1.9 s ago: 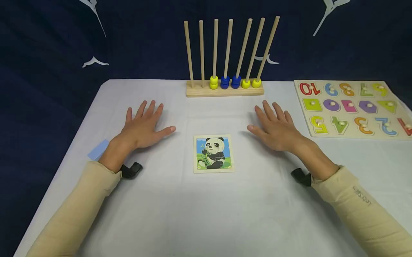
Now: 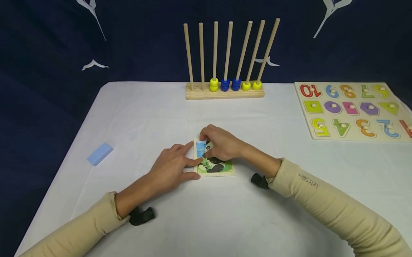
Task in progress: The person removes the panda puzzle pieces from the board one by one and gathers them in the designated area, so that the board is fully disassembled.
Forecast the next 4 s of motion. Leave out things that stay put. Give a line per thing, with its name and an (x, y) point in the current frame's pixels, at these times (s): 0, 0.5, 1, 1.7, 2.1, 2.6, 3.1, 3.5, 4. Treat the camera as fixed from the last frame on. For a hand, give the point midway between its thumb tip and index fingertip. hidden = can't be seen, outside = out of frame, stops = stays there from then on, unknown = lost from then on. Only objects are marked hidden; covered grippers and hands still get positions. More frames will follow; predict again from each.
blue sky corner puzzle piece: (202, 146) (202, 146) (202, 146) (206, 143) (211, 143) (224, 139) (241, 135) (247, 136) (247, 136)
right hand: (207, 149) (207, 148) (207, 145) (212, 143) (218, 143) (231, 140) (248, 136) (253, 135) (253, 135)

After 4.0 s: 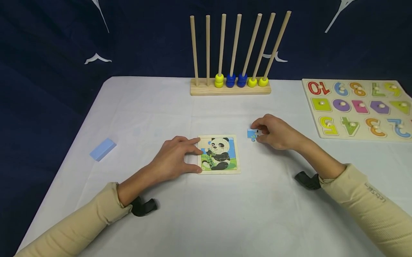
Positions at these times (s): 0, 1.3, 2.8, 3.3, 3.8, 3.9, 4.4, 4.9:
panda face puzzle piece: (217, 143) (217, 143) (216, 142) (217, 141) (218, 141) (217, 140) (222, 137) (240, 137)
right hand: (259, 133) (232, 132) (217, 144) (221, 142) (221, 140) (222, 140) (227, 138) (246, 139)

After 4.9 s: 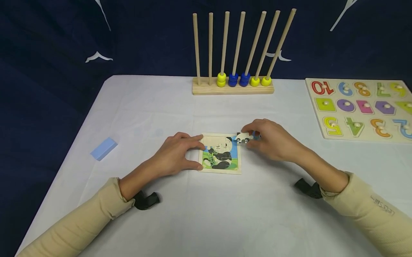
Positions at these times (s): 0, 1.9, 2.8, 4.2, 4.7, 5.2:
panda face puzzle piece: (243, 137) (272, 135) hidden (273, 134) stops
right hand: (249, 139) (277, 136) (252, 140) (233, 146) (234, 144) (236, 141)

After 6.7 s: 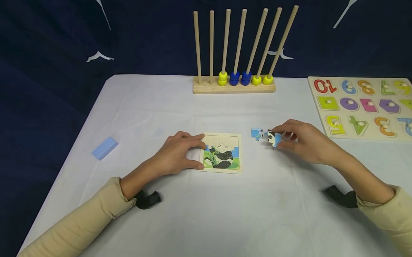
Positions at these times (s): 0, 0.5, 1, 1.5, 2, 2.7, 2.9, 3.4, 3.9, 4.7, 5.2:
panda ear and sky corner puzzle piece: (275, 139) (291, 137) stops
right hand: (279, 140) (294, 138) (295, 138) (295, 137) (294, 136) (271, 130) (253, 137) (224, 150) (219, 155) stops

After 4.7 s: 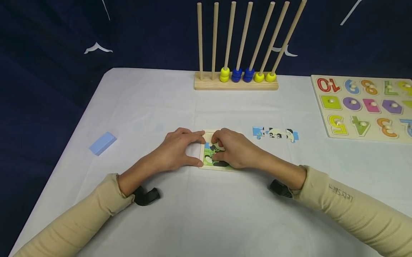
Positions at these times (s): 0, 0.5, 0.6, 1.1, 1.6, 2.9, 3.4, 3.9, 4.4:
bamboo and panda paw edge puzzle piece: (210, 148) (211, 148) (211, 148) (210, 149) (211, 149) (225, 144) (243, 143) (261, 145) (260, 147)
right hand: (218, 151) (218, 152) (217, 152) (217, 150) (218, 151) (231, 146) (248, 146) (265, 147) (265, 148)

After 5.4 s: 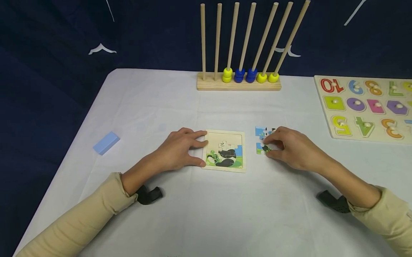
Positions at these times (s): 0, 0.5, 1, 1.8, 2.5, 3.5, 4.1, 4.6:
black and white panda chest puzzle piece: (224, 148) (224, 148) (224, 148) (225, 148) (225, 149) (225, 147) (250, 148) (269, 151)
right hand: (269, 150) (260, 147) (231, 148) (231, 149) (229, 149) (230, 147) (255, 149) (275, 150)

